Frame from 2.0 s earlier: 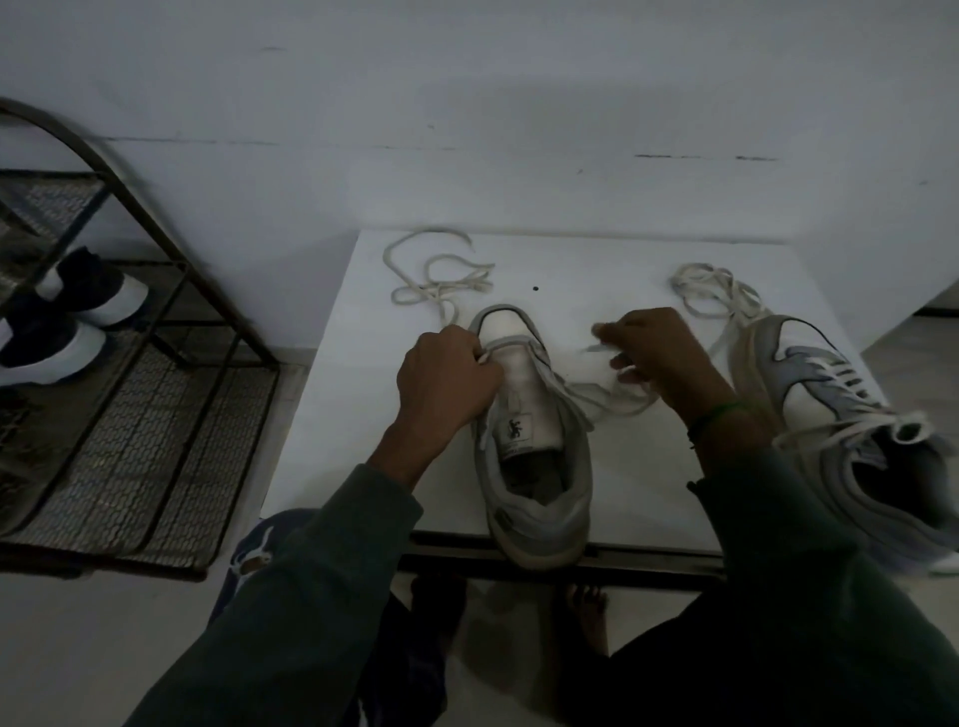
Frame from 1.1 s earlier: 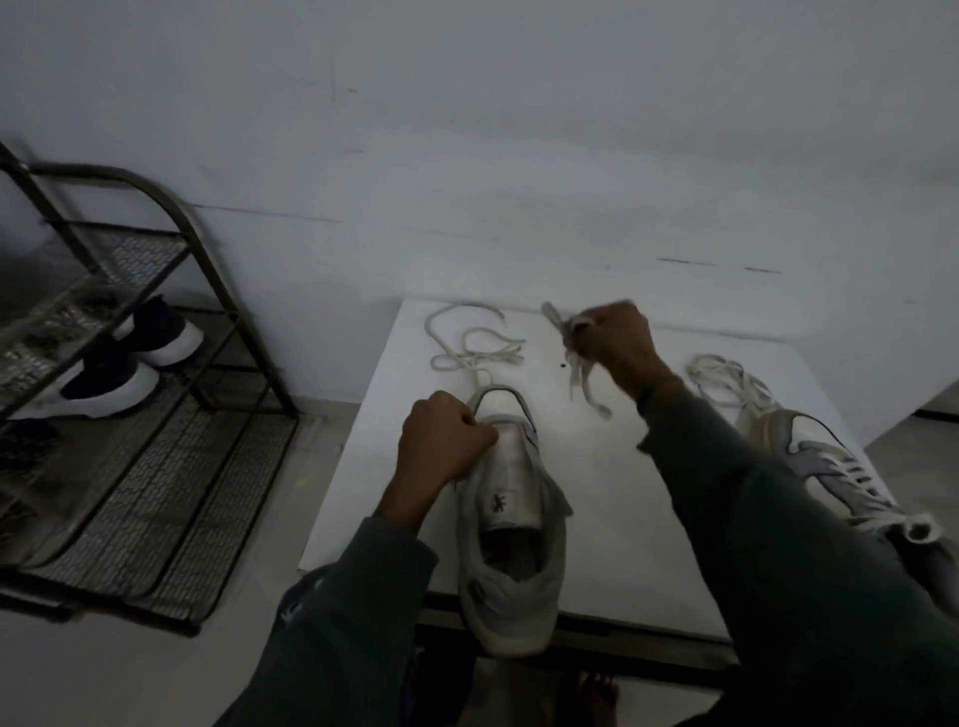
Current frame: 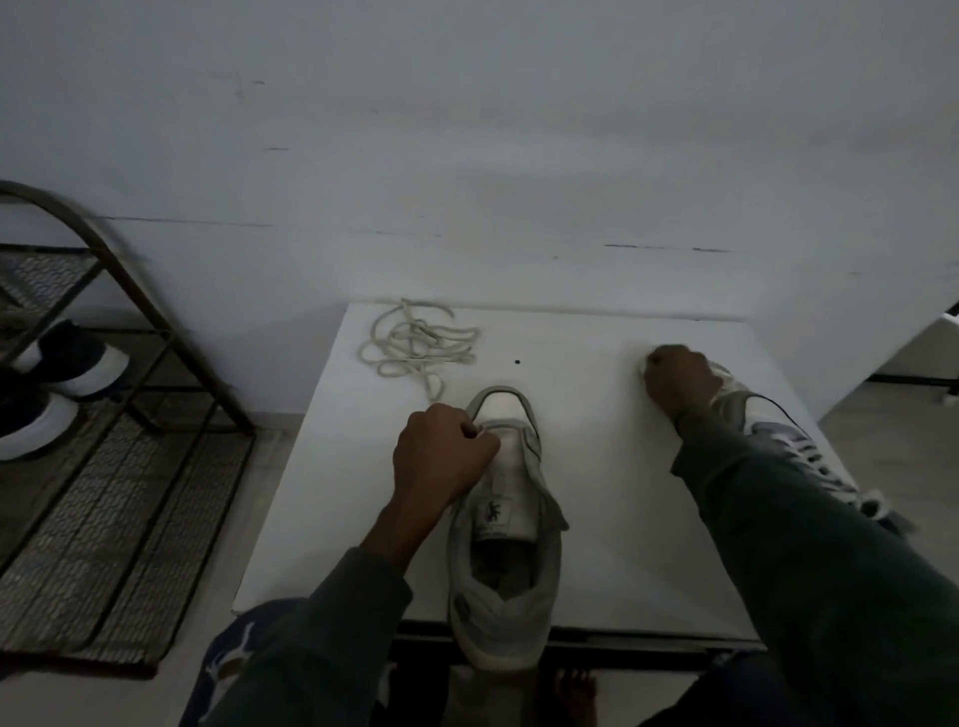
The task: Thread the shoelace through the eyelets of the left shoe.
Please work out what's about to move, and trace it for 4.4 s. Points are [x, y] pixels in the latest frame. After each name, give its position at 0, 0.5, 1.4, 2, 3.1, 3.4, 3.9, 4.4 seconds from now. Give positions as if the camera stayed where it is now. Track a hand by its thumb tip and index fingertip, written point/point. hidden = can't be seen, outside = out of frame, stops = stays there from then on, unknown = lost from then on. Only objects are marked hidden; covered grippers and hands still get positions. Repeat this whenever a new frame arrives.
off-white flat shoelace: [710, 373] [693, 328] [549, 235] [861, 671] [675, 513] [615, 501] [601, 490] [613, 501]
left hand: [487, 431]/[474, 444] [599, 335]/[530, 242] unknown
right hand: [658, 364]/[656, 363] [659, 214]/[635, 201] [791, 181]/[778, 67] outside/[942, 88] [702, 340]/[718, 278] [541, 380]/[530, 389] [546, 411]/[541, 414] [538, 427]/[543, 428]

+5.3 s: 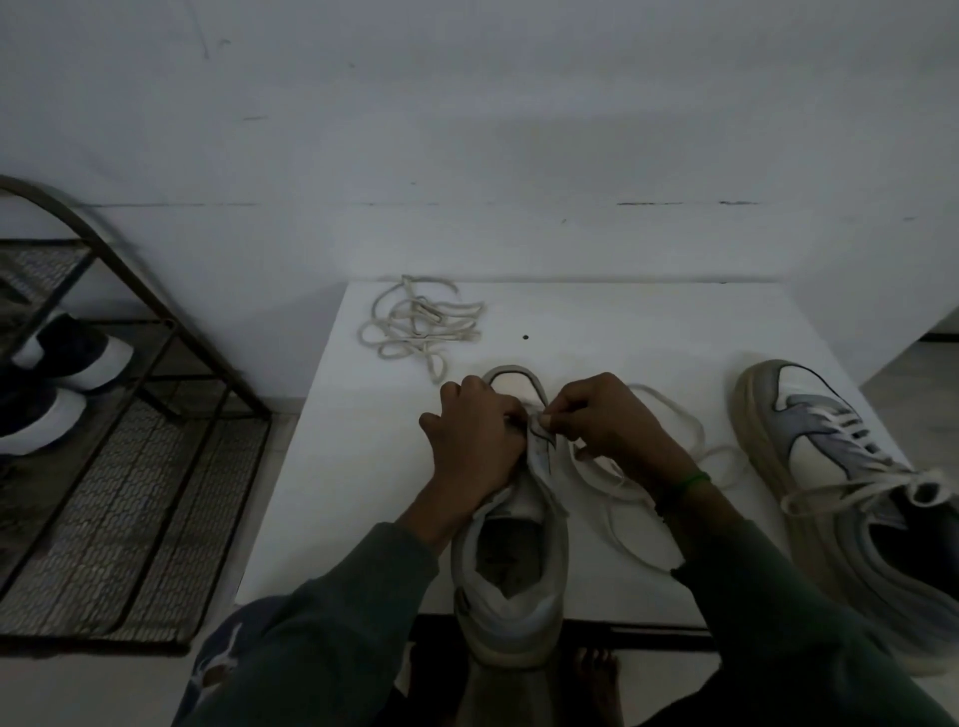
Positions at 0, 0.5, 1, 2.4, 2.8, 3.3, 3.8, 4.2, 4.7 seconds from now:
off-white flat shoelace: [617, 483] [682, 459] [461, 430] [671, 422] [675, 423] [672, 426] [473, 415] [486, 406] [474, 414]
left hand: [524, 412]/[528, 412] [520, 431]/[515, 421] [265, 314]/[263, 314] [462, 420]/[470, 432] [459, 420]/[479, 422] [467, 415]/[469, 422] [270, 345]/[269, 362] [474, 423]/[457, 434] [372, 334]/[363, 329]
right hand: [542, 420]/[547, 427] [509, 445]/[538, 407] [521, 415]/[538, 361] [492, 420]/[500, 432] [495, 420]/[502, 432] [494, 415]/[500, 418] [494, 436]/[489, 388] [491, 448]/[488, 390] [488, 446]/[491, 388]

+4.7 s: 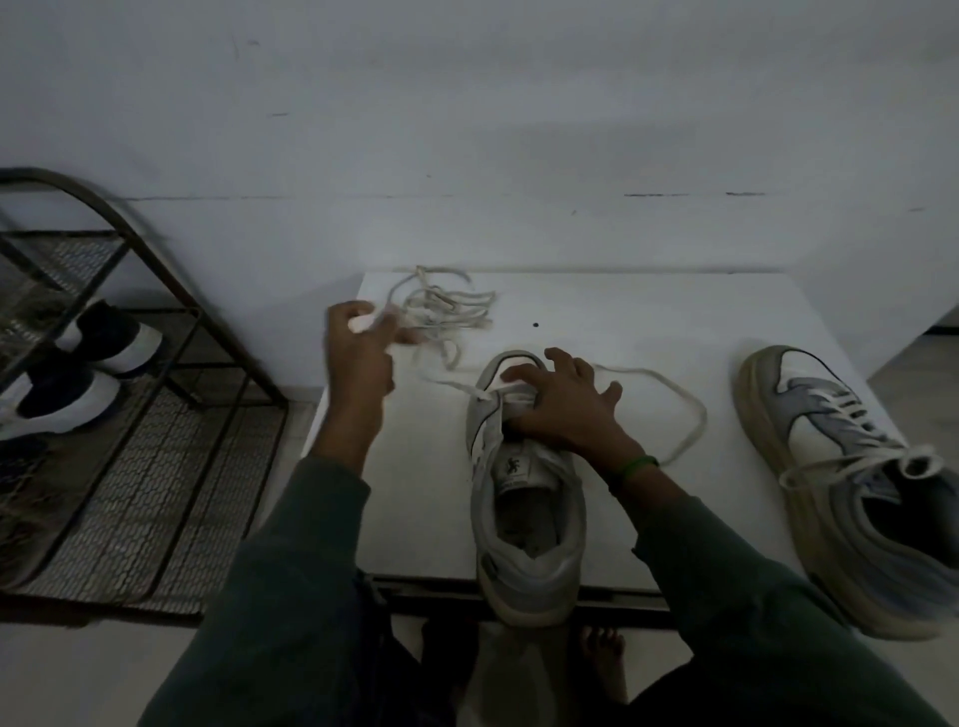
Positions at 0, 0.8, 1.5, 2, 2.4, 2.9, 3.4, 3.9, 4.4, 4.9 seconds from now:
grey and white sneaker: [524, 486] [527, 487] [527, 530] stops
off-white flat shoelace: [487, 393] [498, 392] [533, 391] [569, 399] [856, 322] hidden hidden [856, 520] [511, 365] [498, 389]
left hand: [391, 316]/[383, 311] [488, 401]/[494, 390] [452, 364]/[447, 385] [396, 296]/[399, 319] unknown
right hand: [500, 424]/[503, 370] [500, 421]/[502, 371] [598, 360]/[595, 335] [651, 369]/[649, 382] outside unknown

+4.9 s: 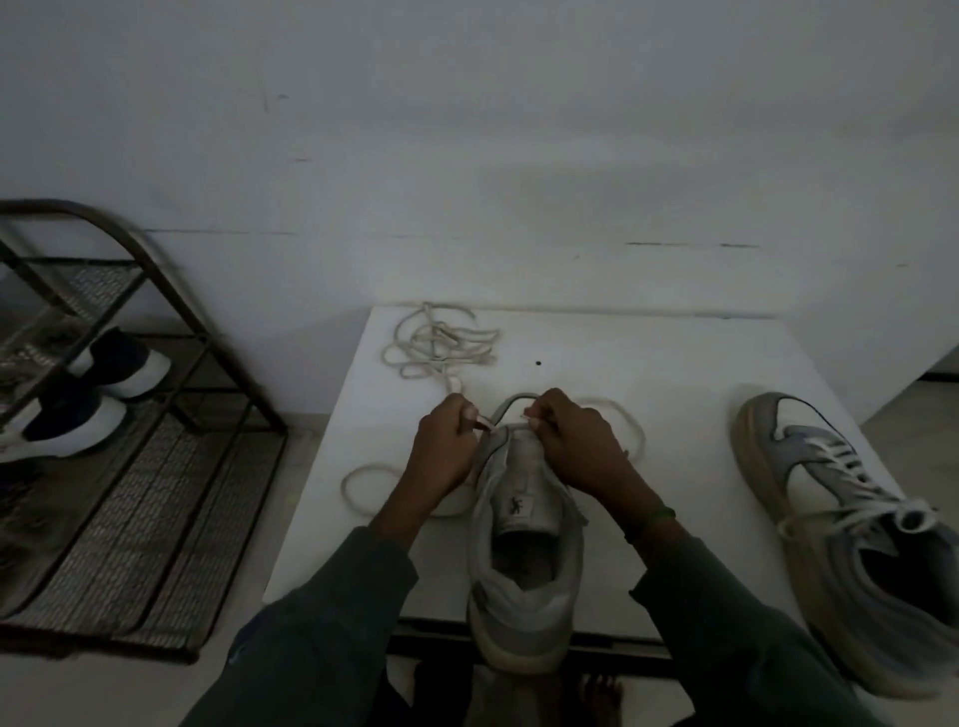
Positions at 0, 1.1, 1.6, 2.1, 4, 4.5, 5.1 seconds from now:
grey and white sneaker: [524, 532] [522, 533] [523, 532] [523, 524] hidden [534, 503] [534, 503]
off-white flat shoelace: [502, 427] [500, 441] [494, 435] [489, 434] [483, 437] [376, 462] [482, 350]
left hand: [470, 410]/[473, 428] [504, 445]/[500, 441] [492, 427]/[490, 442] [529, 507]/[505, 441] unknown
right hand: [533, 414]/[535, 414] [515, 434]/[508, 436] [506, 433]/[489, 428] [500, 434]/[496, 439] [363, 570]/[384, 588] [383, 532]/[438, 554] [601, 320]/[580, 351]

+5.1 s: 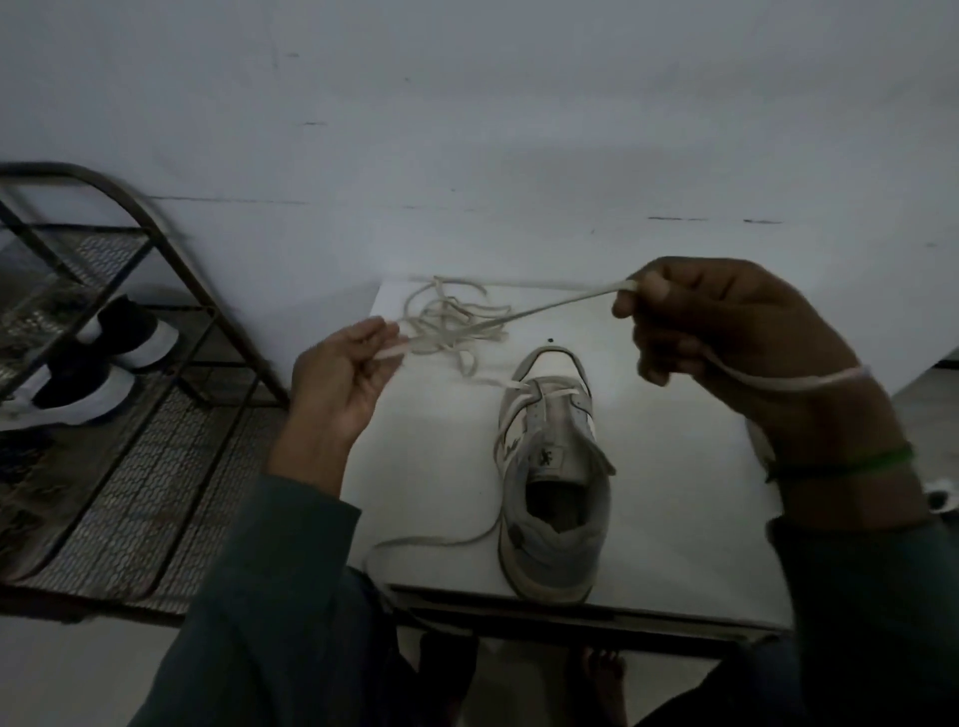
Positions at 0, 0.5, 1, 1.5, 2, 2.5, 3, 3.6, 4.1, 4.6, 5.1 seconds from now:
off-white flat shoelace: [502, 319] [483, 488] [477, 489] [459, 465] [433, 434] [429, 435] [431, 434] [578, 403] [600, 414] [652, 382] [553, 402]
left hand: [378, 348]/[389, 326] [584, 350]/[572, 400] [586, 350]/[584, 380] [553, 374]/[555, 381] [568, 401]/[566, 402] [566, 389]/[559, 398] [567, 399]/[560, 405] [569, 400]/[557, 404] [568, 403]/[557, 401] [564, 404]/[540, 372] [534, 412]/[523, 425]
right hand: [634, 284]/[609, 317] [580, 397]/[582, 414] [592, 365]/[561, 365] [559, 410]/[585, 392] [605, 423]/[578, 407] [584, 389]/[572, 404] [582, 399]/[581, 412] [581, 397]/[598, 427] [586, 394]/[594, 402] [783, 335]/[758, 338] [583, 409]/[585, 409]

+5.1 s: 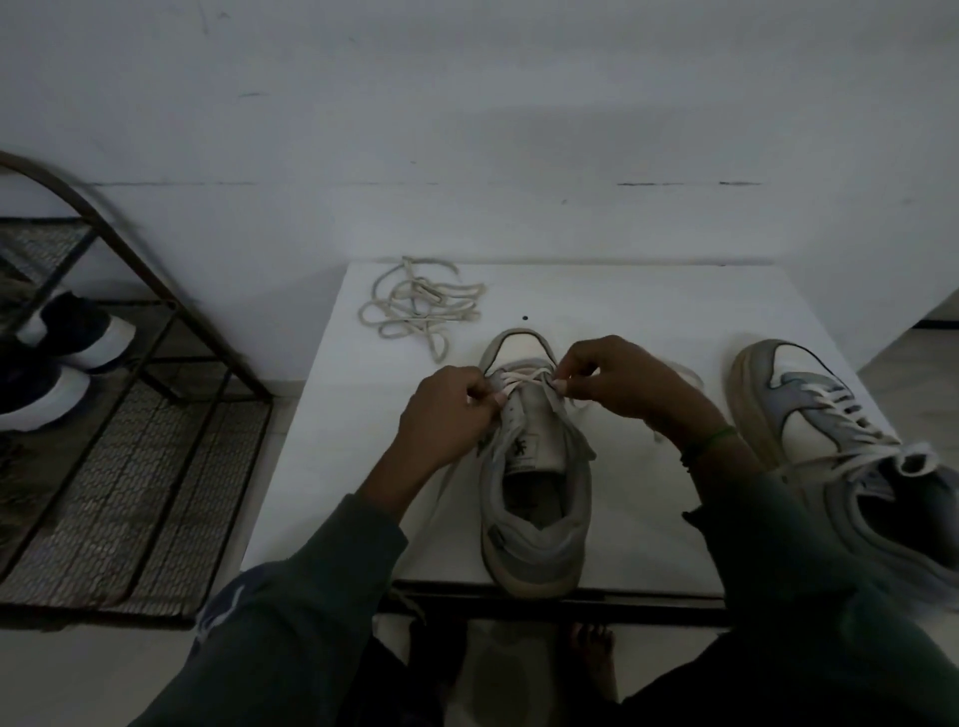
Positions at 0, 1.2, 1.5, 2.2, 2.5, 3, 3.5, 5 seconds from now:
grey and white sneaker: [535, 462] [552, 465] stops
off-white flat shoelace: [524, 381] [520, 379] [505, 395] [498, 398] [488, 396] [493, 415] [489, 443] [479, 435]
left hand: [505, 392]/[494, 406] [541, 404]/[516, 409] [499, 390]/[500, 425] [503, 392]/[509, 404] [272, 360]/[295, 330] [492, 378]/[501, 391] [479, 364]/[474, 352] [484, 358]/[481, 359]
right hand: [555, 386]/[557, 386] [554, 356]/[532, 342] [515, 395]/[512, 387] [513, 398]/[497, 384] [525, 393]/[510, 386] [524, 394]/[512, 387] [528, 392]/[518, 382] [489, 365]/[499, 379]

